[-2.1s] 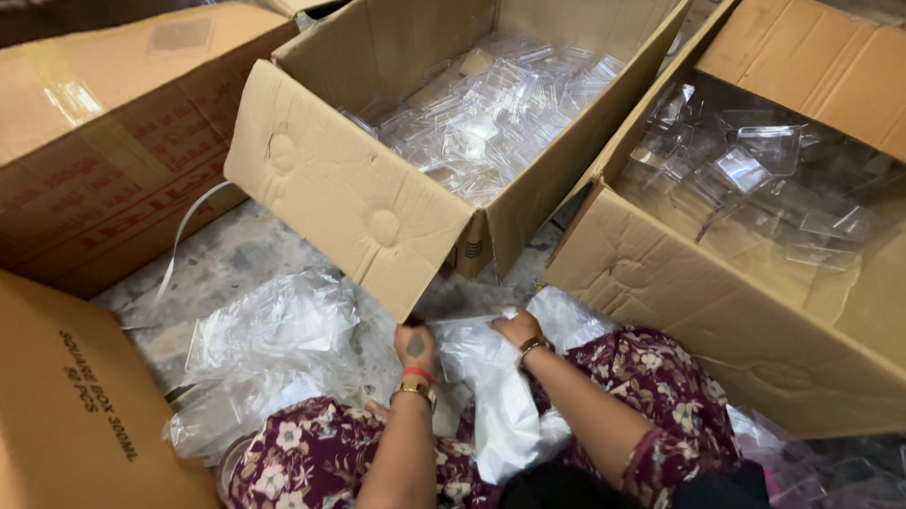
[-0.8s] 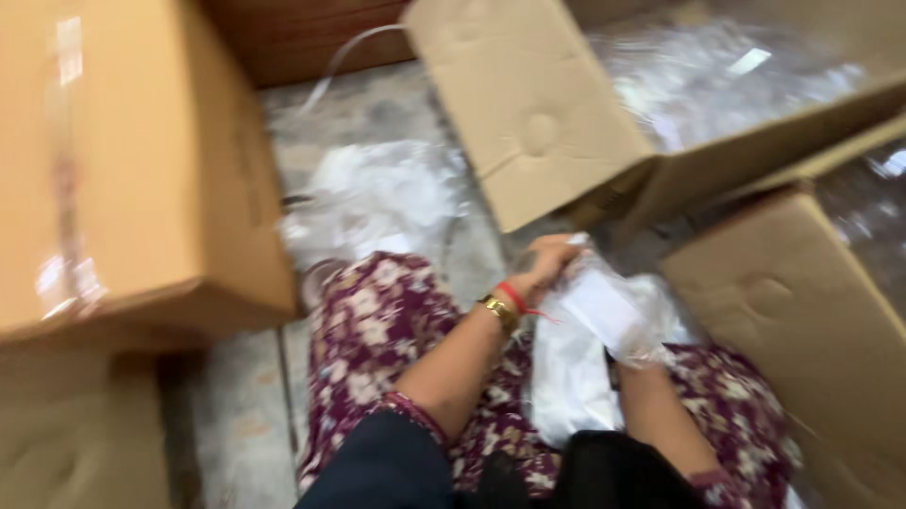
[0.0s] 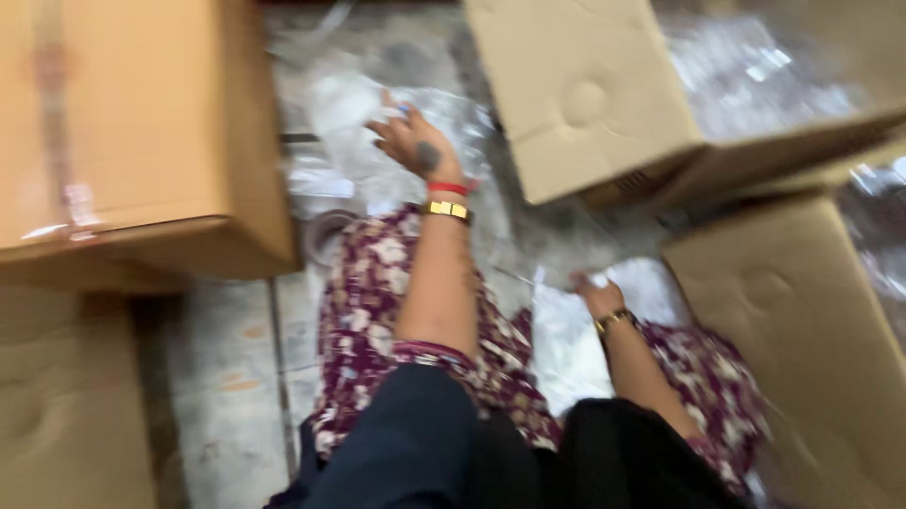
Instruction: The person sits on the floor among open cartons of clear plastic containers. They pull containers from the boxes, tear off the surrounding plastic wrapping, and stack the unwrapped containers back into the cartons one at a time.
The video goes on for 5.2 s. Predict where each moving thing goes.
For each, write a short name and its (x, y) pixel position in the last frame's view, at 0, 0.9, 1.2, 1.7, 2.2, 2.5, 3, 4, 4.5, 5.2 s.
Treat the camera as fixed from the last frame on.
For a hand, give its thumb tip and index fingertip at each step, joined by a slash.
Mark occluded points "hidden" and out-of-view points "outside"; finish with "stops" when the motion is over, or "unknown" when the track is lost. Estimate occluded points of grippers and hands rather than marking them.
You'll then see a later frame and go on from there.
white cloth: (569, 353) (649, 311) (663, 282) (685, 307) (472, 284) hidden hidden hidden hidden hidden
open carton with orange flap: (807, 304) (807, 304) (807, 304) (807, 304) (807, 304) (807, 304) (807, 304) (856, 332) (832, 330) (819, 333)
clear plastic container: hidden (499, 250) (546, 252) (546, 252) (546, 252) (551, 260) outside hidden hidden hidden
left hand: (401, 94)/(384, 93) (530, 280)/(534, 262) (595, 306)/(600, 272) (497, 264)/(498, 255) (448, 233)/(452, 180) (470, 247)/(461, 197) (654, 252)/(684, 190) (670, 200)/(671, 177) (749, 182)/(746, 171) (719, 197)/(762, 163)
right hand: (563, 266)/(572, 270) (677, 312)/(704, 297) (634, 312)/(646, 301) (631, 296)/(662, 285) (469, 277)/(462, 259) (471, 295)/(463, 272) outside outside outside (770, 321)/(787, 276)

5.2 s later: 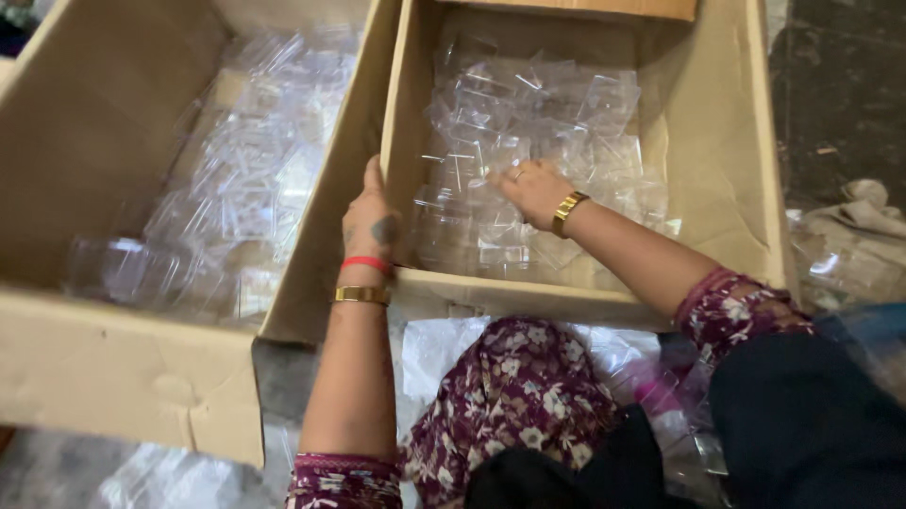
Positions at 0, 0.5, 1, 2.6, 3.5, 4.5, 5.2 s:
clear plastic container: hidden (529, 178) (440, 380) hidden (350, 397) (424, 350) (421, 319)
bunch of clear plastic lids: hidden hidden hidden (321, 133) (215, 108) (300, 437) (272, 464)
left hand: (384, 211)/(372, 160) (406, 228)/(369, 196) (404, 393)/(369, 337) (350, 133)/(317, 160) (230, 122)/(216, 125) (309, 410)/(291, 398) (383, 376)/(377, 368)
right hand: (526, 215)/(494, 180) (539, 189)/(545, 156) (508, 373)/(453, 321) (413, 399)/(367, 415) (384, 384)/(343, 399) (404, 308)/(403, 315) (409, 302)/(413, 295)

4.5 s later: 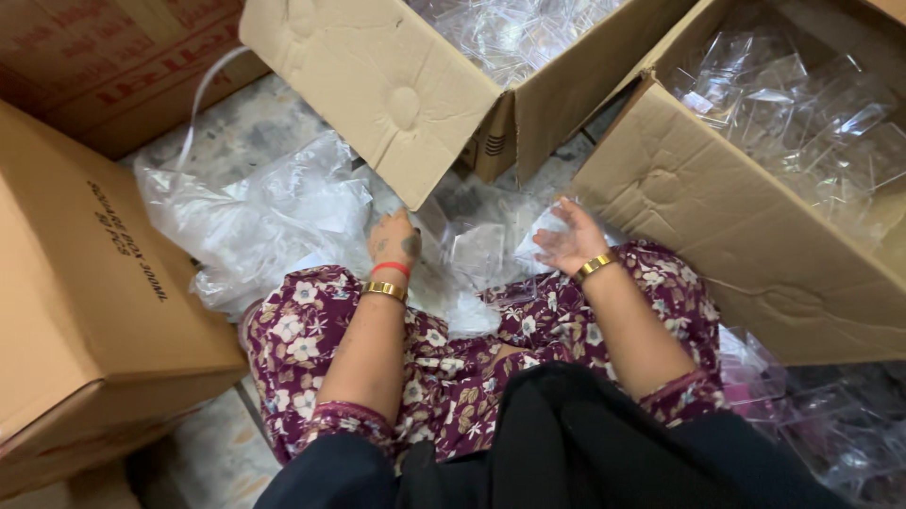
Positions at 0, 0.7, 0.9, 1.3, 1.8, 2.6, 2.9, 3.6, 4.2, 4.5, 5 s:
clear plastic container: (545, 238) (556, 215) (548, 225) (547, 234) (528, 246) (533, 229) (533, 230) (526, 235) (507, 226) (501, 224) (530, 233)
bunch of clear plastic lids: (422, 229) (393, 234) stops
clear square lid: hidden hidden hidden (436, 245) (501, 227) (510, 231) (512, 232) (509, 233) (495, 221) (501, 224) (523, 230)
left hand: (420, 227)/(410, 211) (479, 249)/(476, 242) (463, 228)/(453, 219) (459, 253)/(455, 243) (504, 233)/(508, 207) (521, 251)/(496, 204) (526, 249)/(497, 206) (523, 247)/(494, 204) (508, 215)/(479, 197) (482, 191)/(475, 203) (514, 209)/(512, 200)
right hand: (560, 190)/(545, 201) (561, 191)/(560, 194) (553, 200)/(550, 198) (555, 214)/(550, 211) (571, 226)/(528, 207) (566, 225)/(556, 188) (559, 229)/(554, 193) (548, 236)/(542, 204) (510, 245)/(527, 209) (520, 223)/(514, 213) (545, 202)/(530, 208)

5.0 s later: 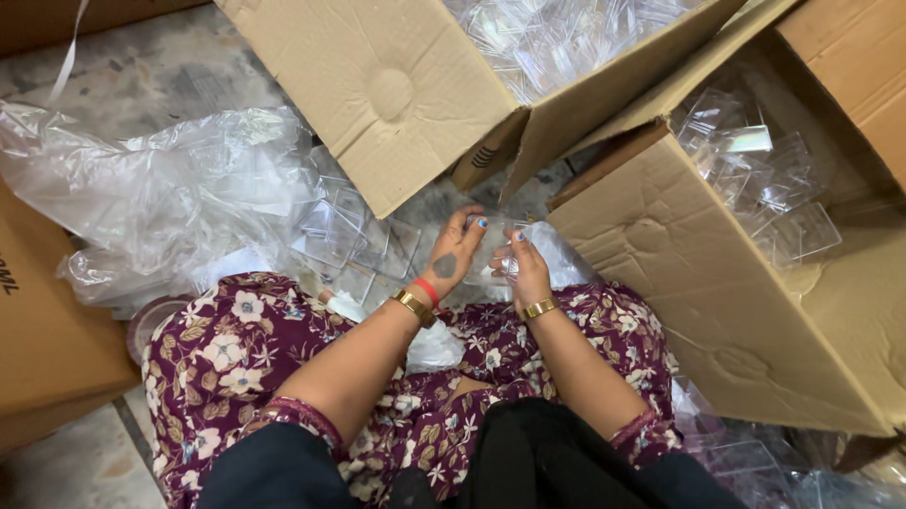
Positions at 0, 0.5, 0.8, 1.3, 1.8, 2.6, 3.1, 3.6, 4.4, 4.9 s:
clear plastic container: (495, 252) (495, 244) (486, 231) (492, 242) (503, 256) (501, 256) (498, 259) (472, 279) (417, 279) (419, 267)
clear square lid: (488, 247) (485, 239) (479, 227) (483, 236) (492, 251) (491, 253) (490, 256) (465, 274) (411, 270) (422, 250)
left hand: (483, 224)/(480, 213) (490, 253)/(469, 207) (487, 244)/(454, 204) (488, 262)/(470, 199) (493, 286)/(489, 202) (494, 294)/(488, 207) (494, 308)/(500, 217) (476, 325)/(488, 225) (405, 248)/(399, 248) (398, 250)/(396, 232)
right hand: (518, 225)/(499, 225) (531, 216)/(488, 234) (494, 224)/(510, 193) (521, 253)/(500, 217) (538, 285)/(527, 229) (531, 288)/(522, 231) (527, 298)/(518, 243) (499, 285)/(477, 254) (460, 251)/(440, 244) (445, 255)/(447, 230)

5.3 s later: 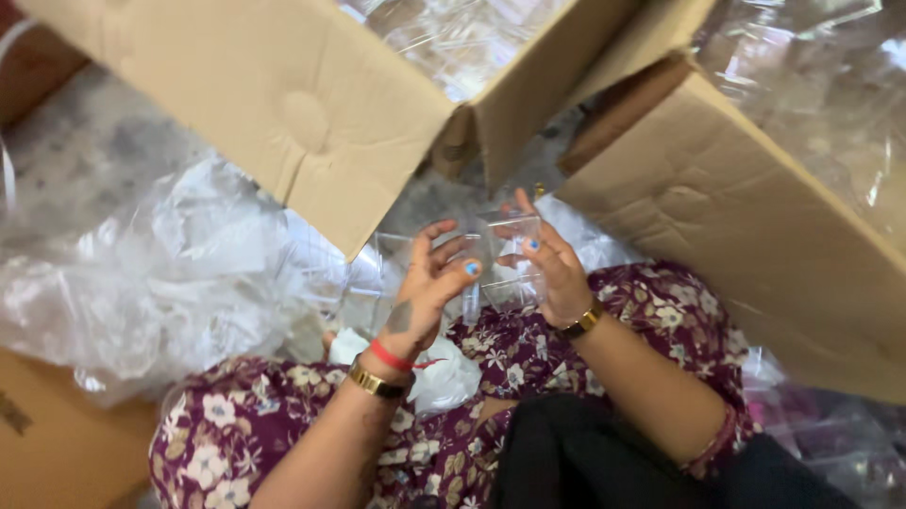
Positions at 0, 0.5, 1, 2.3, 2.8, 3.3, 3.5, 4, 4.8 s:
clear plastic container: (498, 262) (505, 264) (501, 259) (507, 249) (504, 262) (486, 233) (485, 230) (474, 246) (467, 249)
clear square lid: (474, 266) (487, 264) (487, 259) (486, 252) (483, 263) (476, 229) (484, 228) (471, 245) (466, 245)
clear square lid: hidden hidden hidden hidden hidden hidden hidden (400, 219) (446, 259)
left hand: (471, 268)/(452, 223) (492, 261)/(463, 221) (492, 255)/(474, 208) (514, 296)/(457, 203) (508, 293)/(468, 210) (483, 230)/(448, 204) (450, 207)/(449, 211) (419, 220)/(401, 207) (458, 287)/(452, 226)
right hand: (530, 240)/(520, 197) (535, 245)/(523, 200) (524, 244)/(518, 203) (544, 285)/(542, 215) (553, 276)/(536, 218) (495, 267)/(526, 199) (519, 233)/(510, 214) (475, 243)/(493, 240) (807, 40)/(822, 22)

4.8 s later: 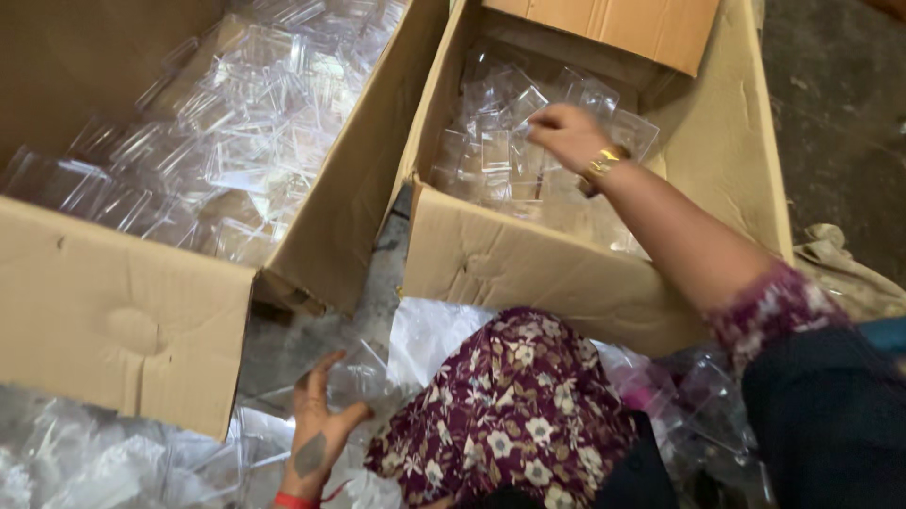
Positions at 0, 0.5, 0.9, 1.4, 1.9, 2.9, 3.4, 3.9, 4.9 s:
clear plastic container: (535, 141) (532, 149) (537, 89) (384, 507) outside (408, 503) (398, 403) (357, 373) (349, 381)
clear square lid: (344, 389) (369, 376) (334, 379) (345, 488) outside (380, 508) (387, 402) (352, 373) (347, 377)
left hand: (366, 410)/(339, 355) (377, 410)/(357, 359) (346, 398)/(335, 334) (380, 466)/(355, 361) outside/(347, 379) outside/(380, 381) (377, 378)/(374, 338) (361, 353)/(337, 367) (285, 421)/(262, 408)
right hand: (520, 131)/(527, 117) (542, 193)/(537, 175) (553, 142)/(568, 125) outside/(511, 384) (499, 486)/(481, 349) (472, 465)/(453, 343) (421, 426)/(438, 336) (353, 344)/(354, 328) (454, 237)/(433, 177)

